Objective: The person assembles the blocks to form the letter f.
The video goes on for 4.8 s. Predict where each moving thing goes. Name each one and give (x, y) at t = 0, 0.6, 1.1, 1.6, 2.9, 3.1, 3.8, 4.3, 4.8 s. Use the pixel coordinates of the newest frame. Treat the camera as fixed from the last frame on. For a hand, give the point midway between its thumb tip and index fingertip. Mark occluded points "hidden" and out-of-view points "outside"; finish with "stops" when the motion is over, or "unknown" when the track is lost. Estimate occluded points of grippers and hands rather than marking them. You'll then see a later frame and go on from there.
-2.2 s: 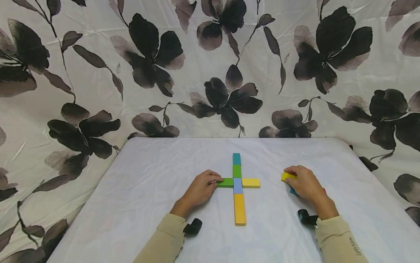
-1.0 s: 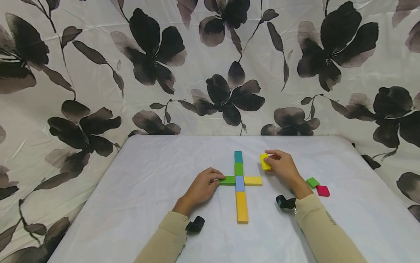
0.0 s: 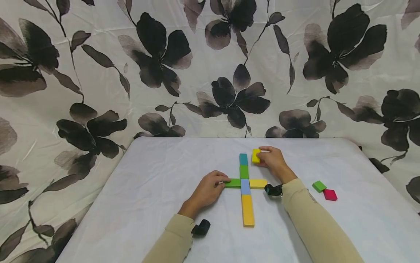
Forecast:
bright yellow rectangular block: (256, 156) (251, 149) (248, 149) (247, 149) (247, 148) (247, 148) (248, 149) stops
right hand: (251, 150) (248, 145) (245, 144) (244, 144) (245, 145) (246, 146) (247, 147) stops

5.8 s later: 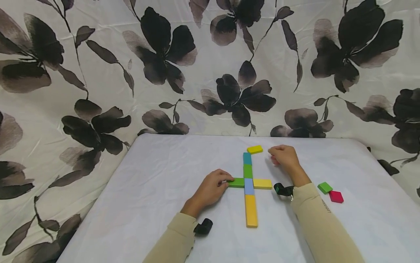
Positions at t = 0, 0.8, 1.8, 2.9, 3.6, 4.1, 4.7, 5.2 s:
small red square block: (336, 197) (336, 197) (336, 197) (336, 197) (336, 196) (337, 194) (318, 175) (301, 163)
left hand: (225, 181) (225, 181) (234, 184) (243, 198) stops
right hand: (263, 150) (281, 158) (314, 170) (325, 185) (325, 191) (324, 188) (306, 169) (293, 159)

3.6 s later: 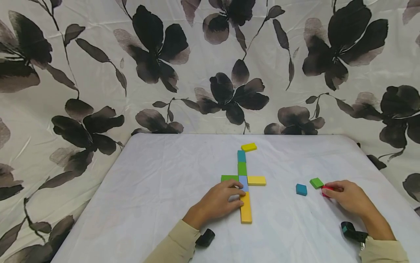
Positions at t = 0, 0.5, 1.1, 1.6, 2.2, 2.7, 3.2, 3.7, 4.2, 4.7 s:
small red square block: (327, 191) (328, 189) (310, 172) (294, 160) (280, 155) (271, 151) (266, 152) (263, 148) (262, 147) (260, 146)
right hand: (317, 187) (315, 184) (298, 166) (286, 157) (273, 153) (265, 150) (260, 149) (257, 147) stops

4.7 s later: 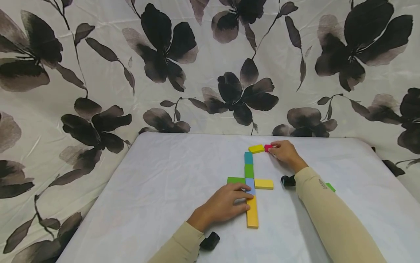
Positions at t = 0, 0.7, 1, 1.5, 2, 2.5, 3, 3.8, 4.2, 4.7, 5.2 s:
small teal square block: (311, 194) (311, 194) (311, 194) (311, 194) (311, 194) (311, 194) (311, 194) (312, 195) (310, 192) (303, 180) (294, 170)
right hand: (264, 146) (263, 147) (265, 147) (276, 152) (282, 158) (299, 166) (303, 177) (300, 193) (299, 189) (293, 177) (284, 168)

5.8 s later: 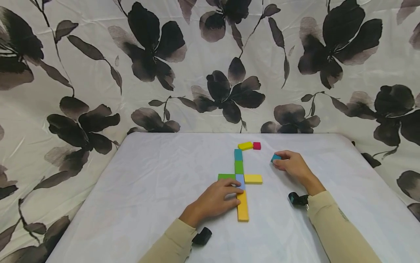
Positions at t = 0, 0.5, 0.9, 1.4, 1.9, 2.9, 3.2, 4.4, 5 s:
small teal square block: (276, 158) (268, 153) (266, 150) stops
right hand: (266, 157) (261, 151) (259, 149) (259, 148) (259, 148) (274, 154) (282, 157) (306, 171) (303, 178)

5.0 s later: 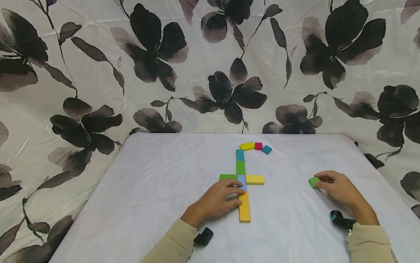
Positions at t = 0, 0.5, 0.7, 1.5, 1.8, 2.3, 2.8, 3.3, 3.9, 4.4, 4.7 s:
small green square block: (314, 183) (308, 179) (306, 177) (301, 175) (298, 173) (290, 167) (285, 161) (278, 158) (274, 157) (272, 156) (271, 155)
right hand: (306, 179) (300, 175) (297, 172) (291, 169) (289, 167) (280, 162) (276, 158) (270, 155) (266, 155) (264, 154) (263, 154)

